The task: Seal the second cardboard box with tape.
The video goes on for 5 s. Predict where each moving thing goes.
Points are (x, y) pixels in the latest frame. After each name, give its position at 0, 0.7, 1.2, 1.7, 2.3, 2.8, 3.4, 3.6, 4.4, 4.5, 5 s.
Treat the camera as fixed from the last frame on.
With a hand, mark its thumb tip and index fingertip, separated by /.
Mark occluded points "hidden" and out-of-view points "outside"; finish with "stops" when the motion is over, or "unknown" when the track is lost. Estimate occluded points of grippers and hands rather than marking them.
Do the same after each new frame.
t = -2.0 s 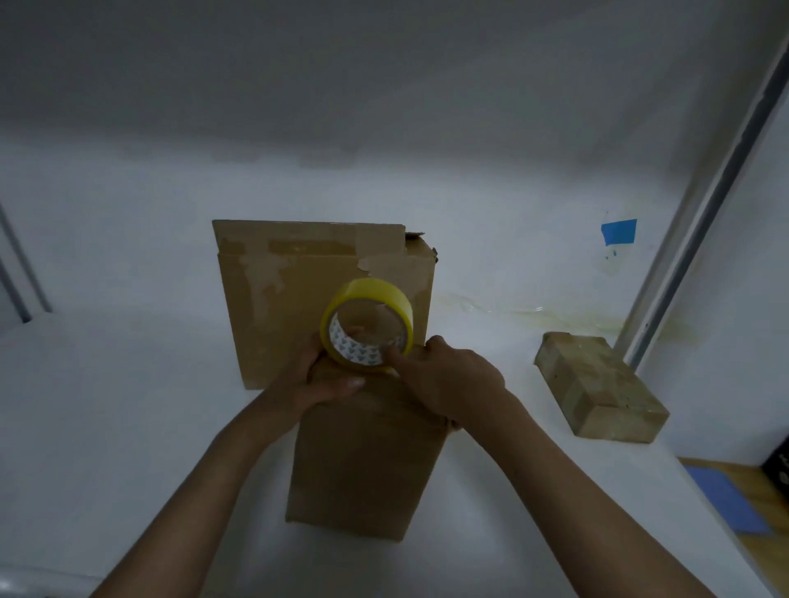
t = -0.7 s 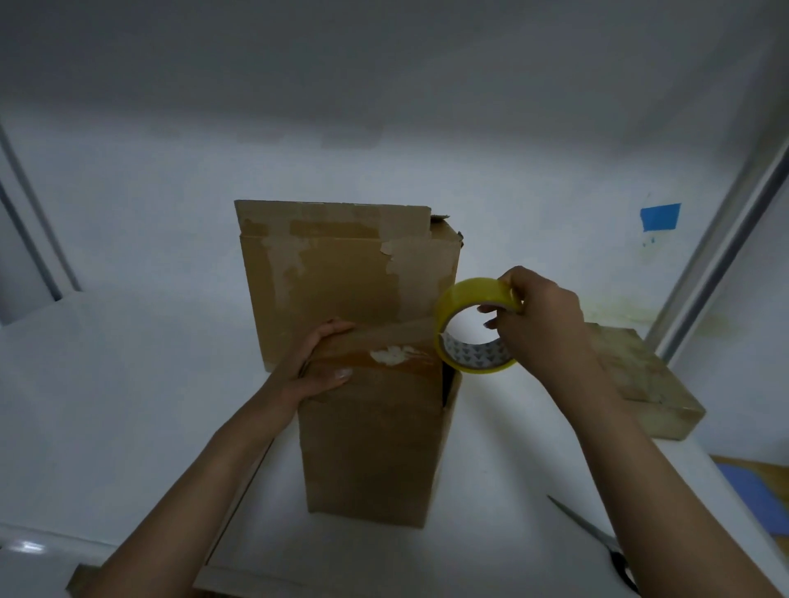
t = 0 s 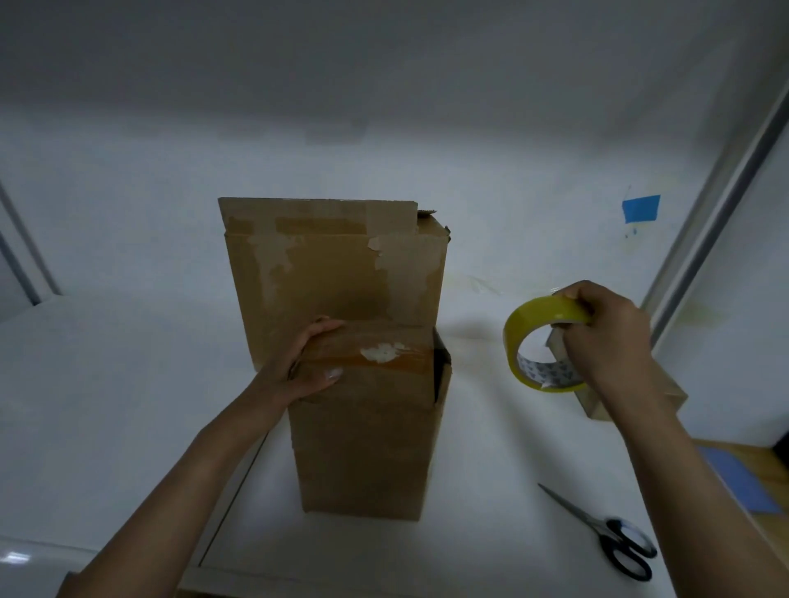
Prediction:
medium brown cardboard box: (369, 419) (371, 424) (373, 426) (370, 427) (372, 429) (371, 429) (377, 412) (393, 417) (361, 451) (362, 452) (369, 438)
yellow roll of tape: (549, 344) (555, 360) (560, 357) (543, 383) (488, 422) (467, 423) (466, 362) (454, 343) (368, 364) (370, 364) (442, 359)
left hand: (340, 372)/(345, 321) (376, 374)/(407, 320) (460, 417)/(453, 328) (450, 405)/(447, 346) (456, 411)/(451, 344) (441, 425)/(457, 356) (400, 391)/(398, 317) (387, 393)/(374, 315) (365, 437)/(337, 338) (366, 438)/(338, 344) (362, 438)/(338, 346)
right hand: (579, 324)/(554, 304) (584, 341)/(561, 318) (581, 332)/(567, 313) (574, 372)/(552, 352) (521, 429)/(502, 404) (483, 417)/(488, 398) (442, 378)/(435, 395) (454, 358)/(459, 374) (386, 378)/(409, 361) (391, 376)/(411, 353) (468, 352)/(467, 326)

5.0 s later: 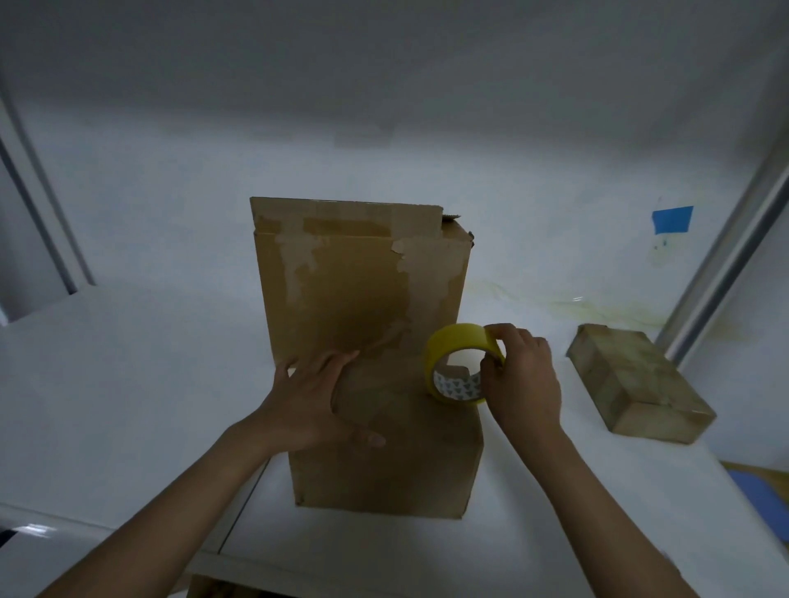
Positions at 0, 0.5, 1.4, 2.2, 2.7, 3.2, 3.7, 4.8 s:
medium brown cardboard box: (388, 439) (392, 436) (390, 440) (392, 442) (394, 441) (394, 441) (395, 440) (413, 431)
yellow roll of tape: (464, 364) (454, 362) (460, 362) (466, 364) (530, 382) (535, 400) (523, 423) (529, 427)
left hand: (382, 438)/(360, 346) (412, 442)/(390, 341) (395, 392)/(388, 351) (396, 383)/(397, 354) (415, 398)/(396, 353) (416, 405)/(395, 356) (422, 410)/(397, 356) (446, 457)/(443, 353)
right hand: (490, 358)/(490, 332) (478, 361)/(476, 330) (480, 357)/(483, 333) (485, 348)/(480, 314) (567, 378)/(538, 348) (571, 409)/(562, 384) (556, 428)/(550, 410) (495, 434)/(475, 457)

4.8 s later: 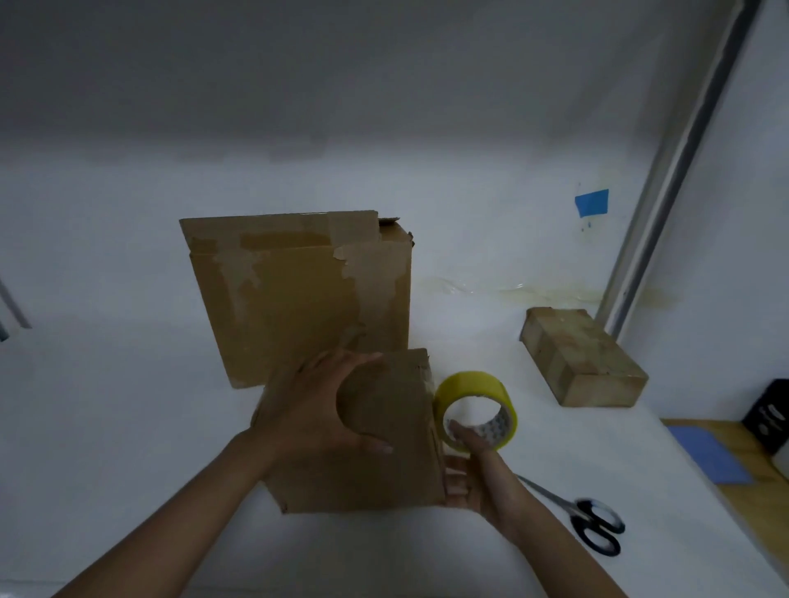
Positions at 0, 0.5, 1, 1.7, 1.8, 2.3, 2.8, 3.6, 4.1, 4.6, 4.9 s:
medium brown cardboard box: (364, 432) (374, 425) (335, 416) (325, 412) (324, 411) (323, 412) (325, 415) (326, 419) (322, 415) (327, 413) (329, 414)
yellow roll of tape: (475, 412) (452, 339) (331, 311) (305, 297) (303, 295) (284, 298) (301, 303) (366, 344) (402, 384) (438, 402) (444, 422)
left hand: (392, 451)/(385, 351) (366, 382)/(360, 327) (307, 338)/(311, 317) (350, 367)/(289, 306) (359, 372)/(284, 296) (339, 372)/(272, 296) (344, 374)/(282, 304) (348, 382)/(290, 304) (343, 369)/(295, 305) (352, 372)/(322, 306) (347, 383)/(323, 307)
right hand: (443, 423)/(430, 448) (444, 392)/(432, 383) (387, 397)/(392, 359) (347, 377)/(361, 368) (346, 367)/(362, 351) (287, 288)/(295, 301) (300, 289)/(304, 306) (335, 281)/(362, 301) (344, 321)/(385, 348) (378, 334)/(423, 374) (380, 356)/(423, 387)

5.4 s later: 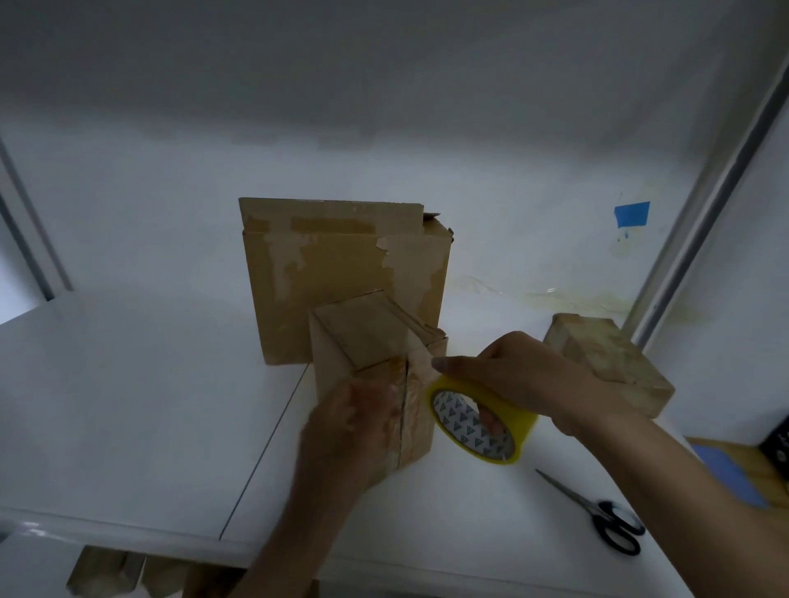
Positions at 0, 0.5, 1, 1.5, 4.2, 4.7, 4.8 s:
yellow roll of tape: (481, 419) (472, 438) (462, 441) (442, 440) (366, 468) (356, 446) (351, 444)
black-handled scissors: (597, 510) (597, 510) (595, 511) (587, 510) (518, 384) (559, 489) (558, 493)
left hand: (405, 380)/(394, 397) (533, 451)/(466, 383) (507, 458)/(446, 387) (480, 457)/(424, 385) (387, 483)/(387, 393) (380, 471)/(364, 370) (376, 466)/(357, 377)
right hand: (435, 351)/(469, 384) (445, 377)/(465, 410) (593, 489)/(600, 488) (599, 523)/(615, 512) (520, 396)/(536, 401) (563, 500)/(587, 508) (571, 504)/(587, 506)

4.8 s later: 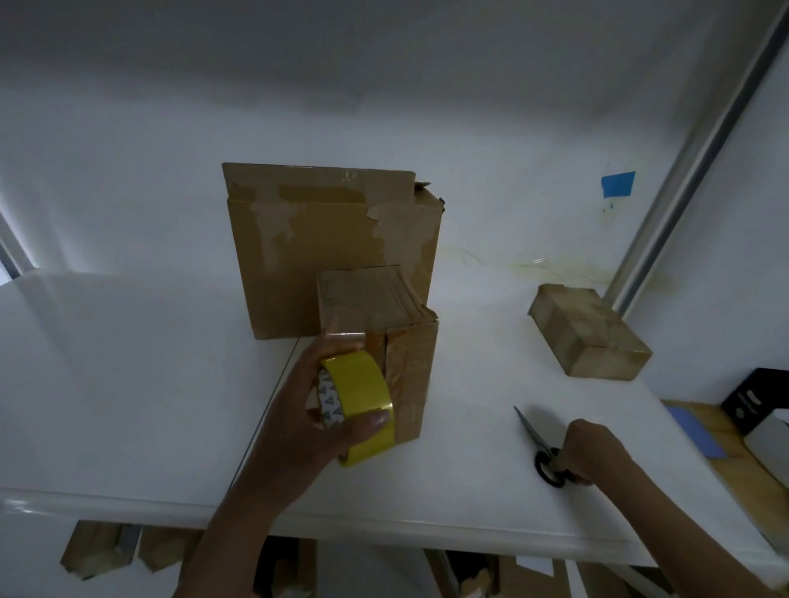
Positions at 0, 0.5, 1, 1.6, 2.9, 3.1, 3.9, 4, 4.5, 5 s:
medium brown cardboard box: (381, 342) (375, 352) (379, 347) (361, 341) (438, 357) stops
yellow roll of tape: (356, 406) (329, 413) (326, 415) (293, 398) (410, 386) (411, 379) (404, 352) (401, 351) (406, 424) (390, 444)
black-handled scissors: (546, 450) (529, 399) stops
left hand: (383, 424)/(359, 342) (342, 418)/(337, 358) (329, 422)/(338, 365) (298, 414)/(301, 349) (401, 323)/(390, 318) (408, 301)/(404, 312) (392, 282)/(390, 255) (390, 286)/(392, 261) (399, 257)/(399, 249) (408, 290)/(411, 284)
right hand: (557, 460)/(573, 461) (397, 353)/(422, 310) (399, 356)/(425, 324) (370, 369)/(416, 274) (391, 326)/(373, 326) (396, 316)/(378, 321) (387, 304)/(378, 320) (379, 310)/(367, 321) (393, 362)/(378, 371) (387, 383)/(369, 399)

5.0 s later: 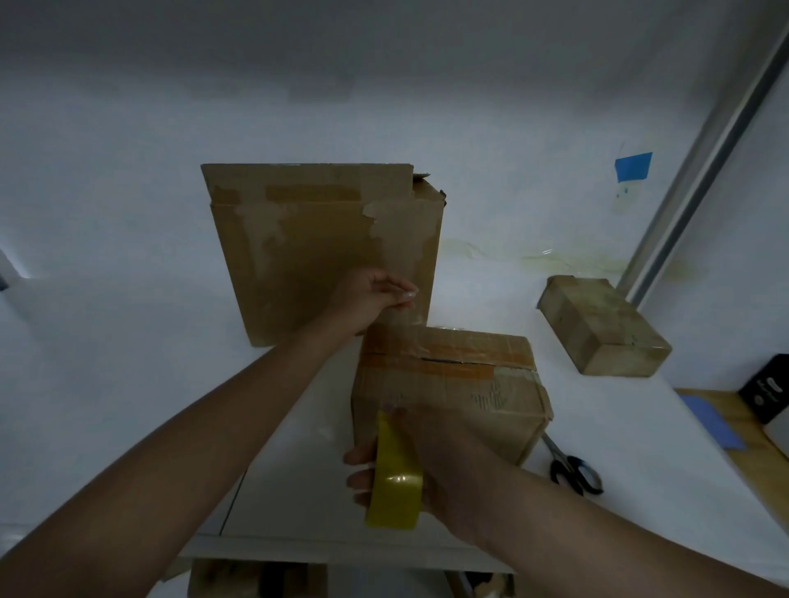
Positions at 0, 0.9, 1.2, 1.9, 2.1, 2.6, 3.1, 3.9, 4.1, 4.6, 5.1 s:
medium brown cardboard box: (452, 395) (452, 395) (452, 395) (447, 390) (447, 390) (451, 372) (448, 355) (424, 369) (426, 372) (429, 370) (436, 375)
yellow roll of tape: (396, 471) (387, 473) (388, 475) (402, 480) (412, 484) (420, 418) (407, 343) (376, 317) (376, 318) (412, 373) (408, 375)
left hand: (410, 296)/(413, 290) (398, 309)/(400, 312) (397, 309)/(399, 306) (369, 430)/(383, 325) (383, 419)/(381, 324) (391, 354)/(382, 321) (372, 316)/(371, 336) (395, 403)/(351, 319) (393, 402)/(347, 321) (393, 404)/(351, 321) (387, 414)/(358, 326)
right hand: (389, 409)/(370, 426) (375, 416)/(354, 433) (369, 417)/(354, 433) (378, 423)/(366, 436) (385, 422)/(375, 428) (395, 378)/(388, 394) (389, 360)/(400, 355) (365, 335)/(380, 335) (366, 335)/(384, 337) (391, 332)/(418, 360) (404, 358)/(442, 396)

